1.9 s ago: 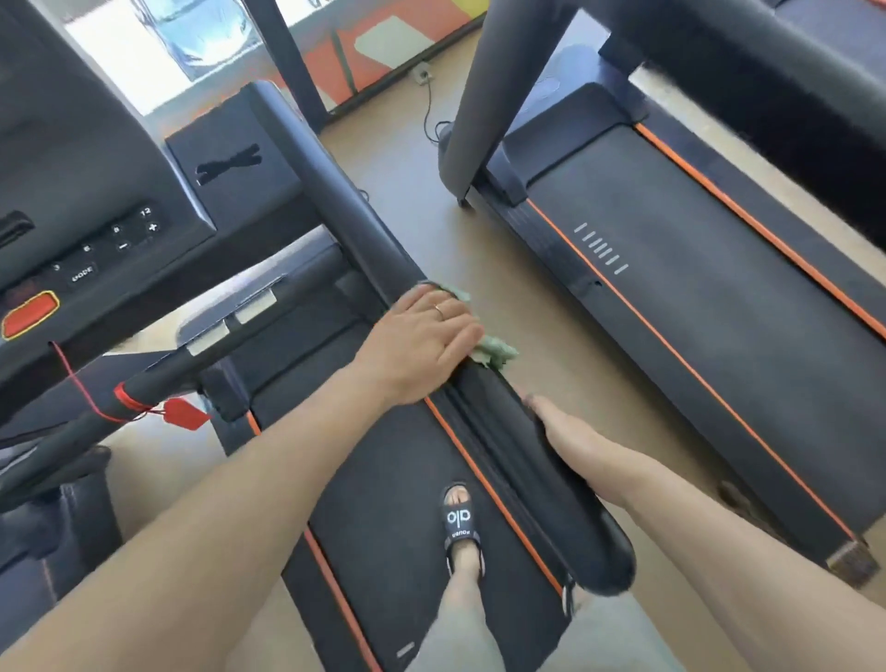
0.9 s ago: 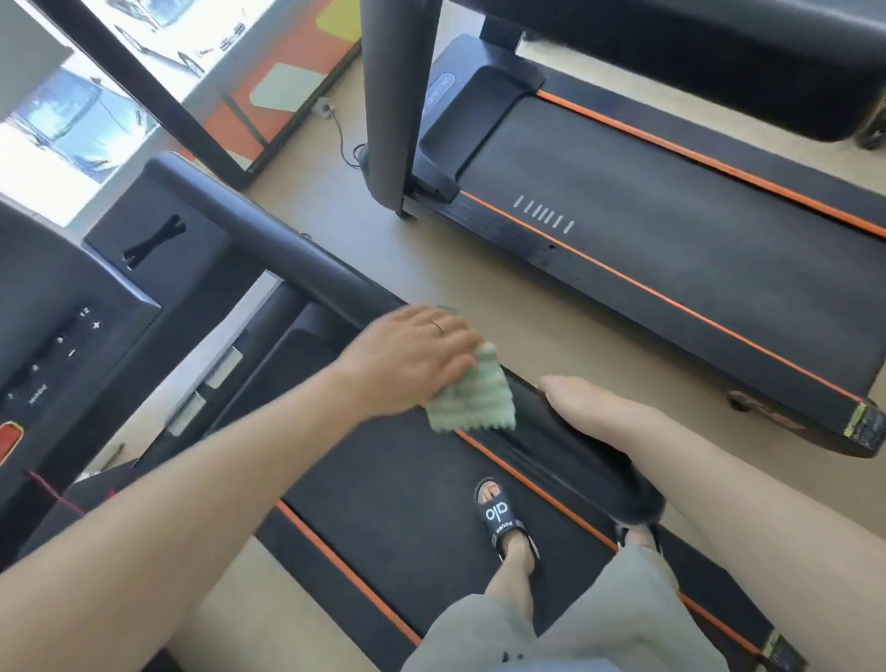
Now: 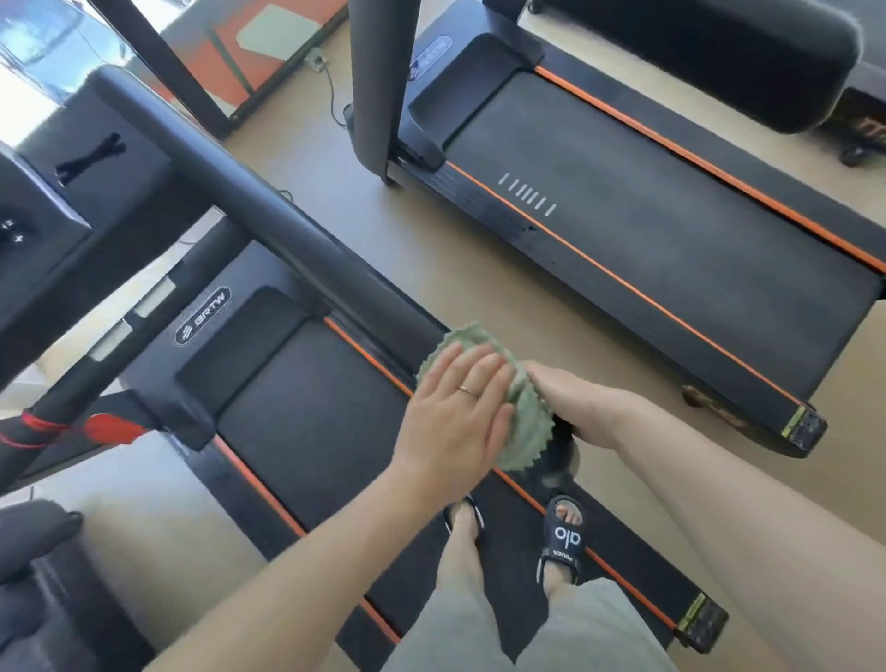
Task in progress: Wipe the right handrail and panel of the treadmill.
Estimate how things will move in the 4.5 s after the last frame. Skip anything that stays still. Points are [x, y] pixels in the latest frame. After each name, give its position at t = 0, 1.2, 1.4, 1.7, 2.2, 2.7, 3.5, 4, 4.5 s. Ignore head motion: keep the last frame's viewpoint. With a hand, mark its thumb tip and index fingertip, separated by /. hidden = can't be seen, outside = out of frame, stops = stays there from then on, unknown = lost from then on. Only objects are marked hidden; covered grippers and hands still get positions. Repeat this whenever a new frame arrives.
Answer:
green cleaning cloth: [507, 394] [491, 431] [449, 410] [487, 387] [479, 363] [477, 375] [392, 310] [319, 247] [310, 239]
left hand: [499, 394]/[495, 367] [460, 421]/[502, 408] [441, 392]/[485, 383] [488, 404]/[438, 382] [464, 357]/[466, 339] [474, 330]/[448, 350] [400, 265]/[379, 290] [294, 245]/[309, 218] [290, 242]/[262, 235]
right hand: [508, 361]/[489, 387] [527, 365]/[498, 384] [530, 365]/[499, 384] [534, 362]/[503, 389] [531, 371]/[503, 386] [556, 367]/[517, 383] [493, 345]/[479, 367] [373, 248]/[376, 277] [366, 248]/[359, 276]

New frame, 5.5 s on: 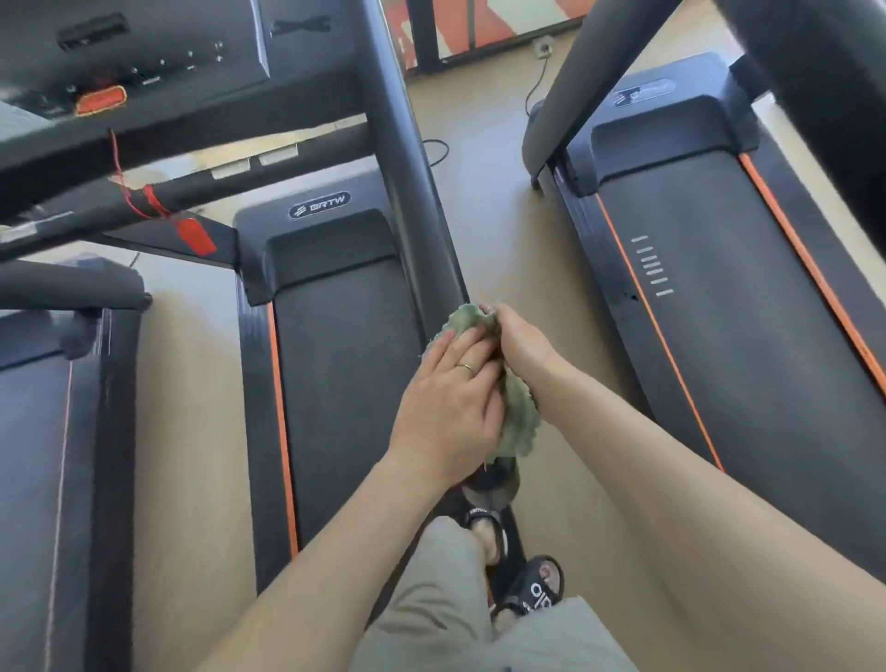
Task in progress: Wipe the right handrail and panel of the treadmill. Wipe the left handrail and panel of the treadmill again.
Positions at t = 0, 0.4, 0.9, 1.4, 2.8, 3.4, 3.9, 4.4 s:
green cleaning cloth: [504, 385] [433, 181] [437, 255] [494, 406] outside outside outside outside
left hand: [493, 383]/[500, 355] [435, 188]/[447, 188] [427, 255]/[421, 264] [497, 448]/[479, 403] outside outside outside outside
right hand: [480, 308]/[460, 333] [455, 217]/[446, 240] [445, 232]/[423, 260] [544, 372]/[513, 390] outside outside unknown

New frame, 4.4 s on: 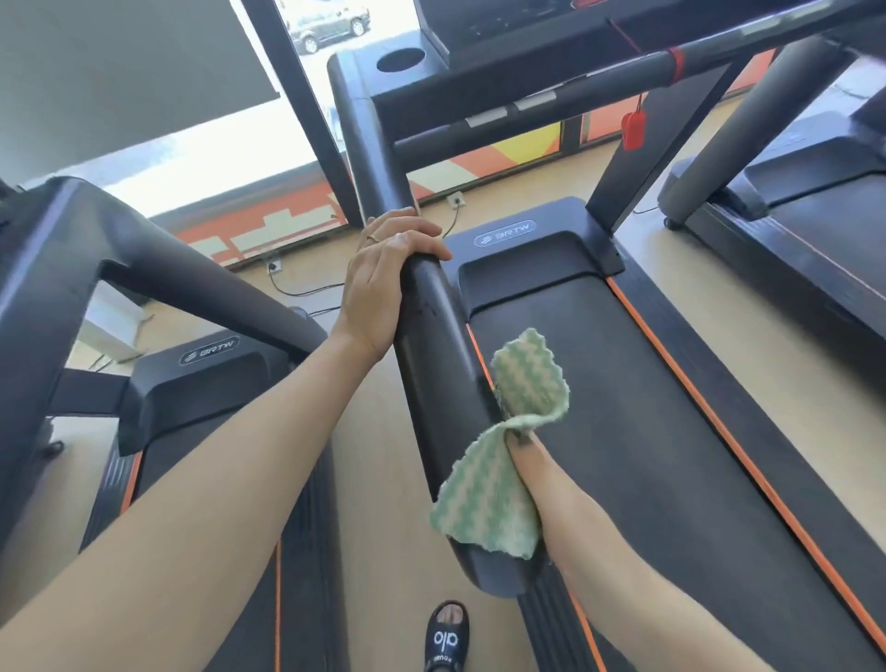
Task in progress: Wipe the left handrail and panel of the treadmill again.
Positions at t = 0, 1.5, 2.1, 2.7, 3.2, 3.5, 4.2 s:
green cleaning cloth: [501, 450] [416, 437] [382, 344] [400, 309] [397, 297] [393, 292] [438, 300]
left hand: [395, 242]/[442, 265] [316, 267]/[341, 245] [316, 281]/[332, 267] [411, 263]/[418, 287] [419, 257]/[440, 268] [410, 249]/[440, 276] [418, 257]/[378, 298]
right hand: [478, 417]/[467, 407] [415, 428]/[415, 421] [370, 372]/[384, 346] [401, 280]/[402, 251] [414, 273]/[414, 240] [387, 272]/[408, 235] [437, 270]/[446, 276]

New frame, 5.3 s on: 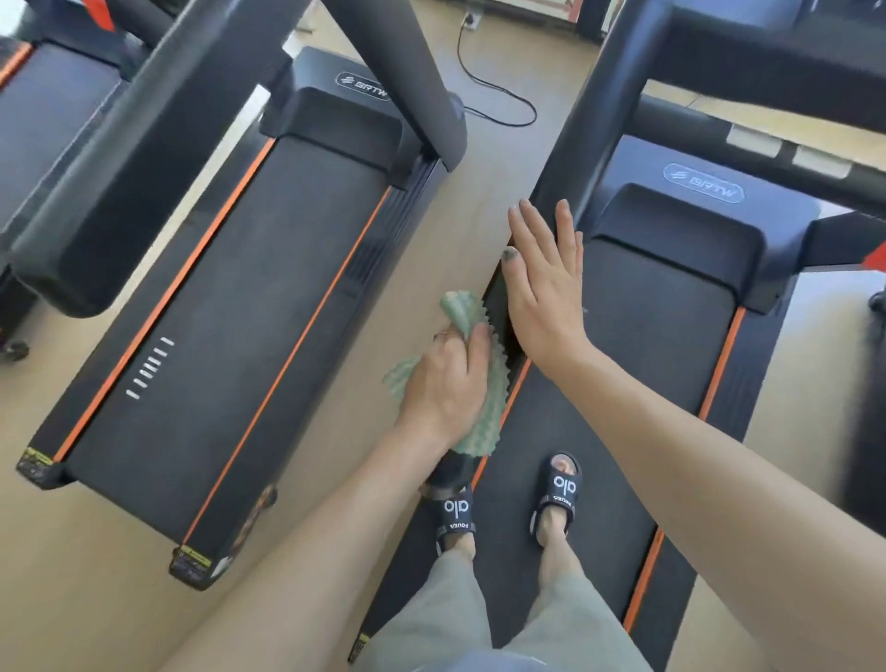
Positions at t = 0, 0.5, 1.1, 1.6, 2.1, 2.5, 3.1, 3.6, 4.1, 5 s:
green cleaning cloth: [471, 371] [528, 275] [545, 245] [547, 243] [546, 235] [612, 109] [632, 72] [575, 149] [592, 161] [554, 182]
left hand: [481, 323]/[479, 335] [549, 244]/[505, 253] [586, 213]/[523, 227] [574, 216]/[519, 237] [569, 253]/[506, 215] [647, 75]/[582, 92] [654, 34]/[610, 23] [576, 94]/[594, 119] [610, 153]/[583, 112] [582, 247]/[594, 211]
right hand: [517, 250]/[514, 207] [603, 229]/[615, 183] [590, 151]/[568, 119] [613, 107]/[585, 87] [646, 77]/[631, 47] [691, 113]/[675, 104] [696, 110]/[675, 93] [698, 121]/[689, 111] [694, 113]/[683, 120] [701, 114]/[688, 111]

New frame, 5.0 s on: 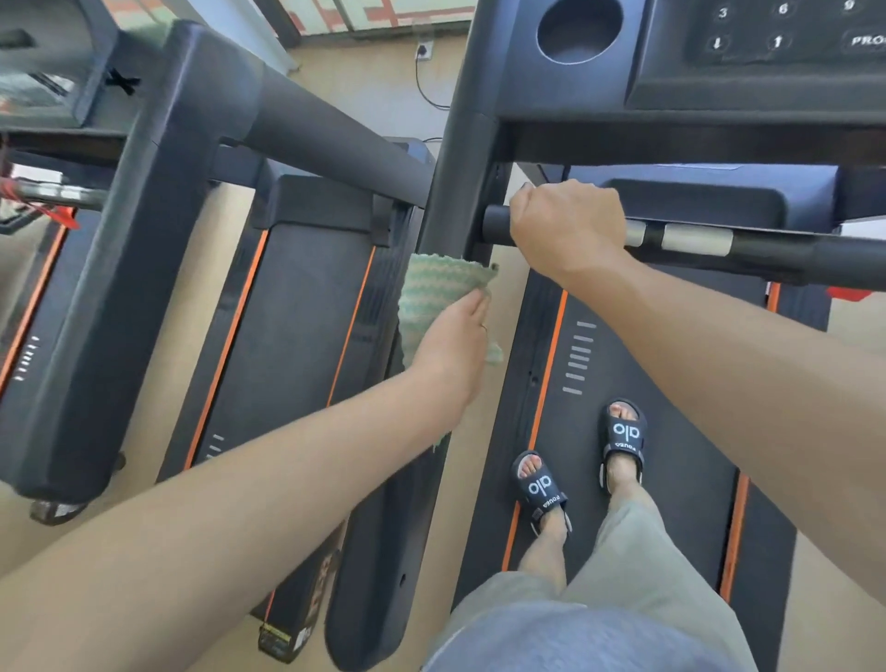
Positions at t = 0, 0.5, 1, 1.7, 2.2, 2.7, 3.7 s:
green cleaning cloth: [436, 305] [436, 301] [433, 330] [464, 200] [486, 137] [469, 167] [556, 168]
left hand: [477, 367]/[490, 317] [477, 357]/[493, 302] [467, 370]/[489, 322] [434, 137]/[442, 186] [490, 116]/[448, 110] [527, 201]/[494, 212] [514, 137]/[538, 112]
right hand: [557, 212]/[546, 207] [551, 205]/[547, 212] [561, 219]/[547, 224] [543, 207]/[542, 231] [551, 218]/[539, 217] [592, 209]/[582, 183] [651, 147]/[611, 180]

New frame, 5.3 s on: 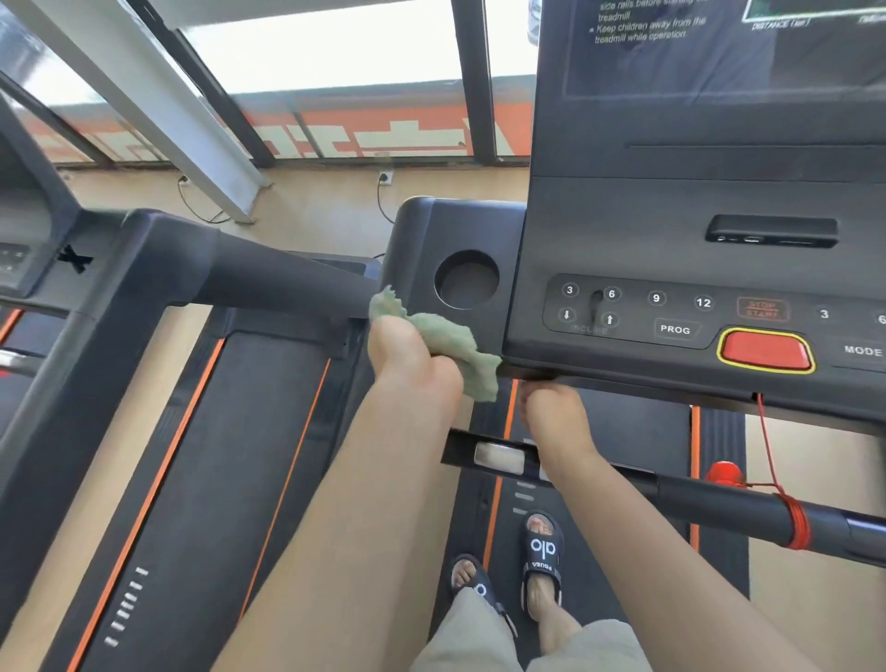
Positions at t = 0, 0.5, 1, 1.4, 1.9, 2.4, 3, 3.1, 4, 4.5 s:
green cleaning cloth: [443, 344] [473, 299] [460, 316] [470, 312] [453, 280] [488, 240] [486, 246] [448, 205] [389, 213] [379, 317]
left hand: [401, 290]/[430, 317] [479, 301]/[476, 269] [445, 342]/[451, 301] [445, 339]/[449, 297] [465, 310]/[461, 324] [491, 278]/[503, 241] [479, 283]/[493, 250] [455, 240]/[462, 215] [388, 248]/[398, 255] [374, 349]/[373, 356]
right hand: [532, 407]/[528, 407] [518, 397]/[507, 408] [490, 433]/[485, 422] [488, 433]/[482, 424] [492, 437]/[485, 432] [492, 441]/[484, 432] [490, 441]/[487, 438] [491, 440]/[487, 436] [494, 438]/[486, 433] [489, 445]/[481, 437]

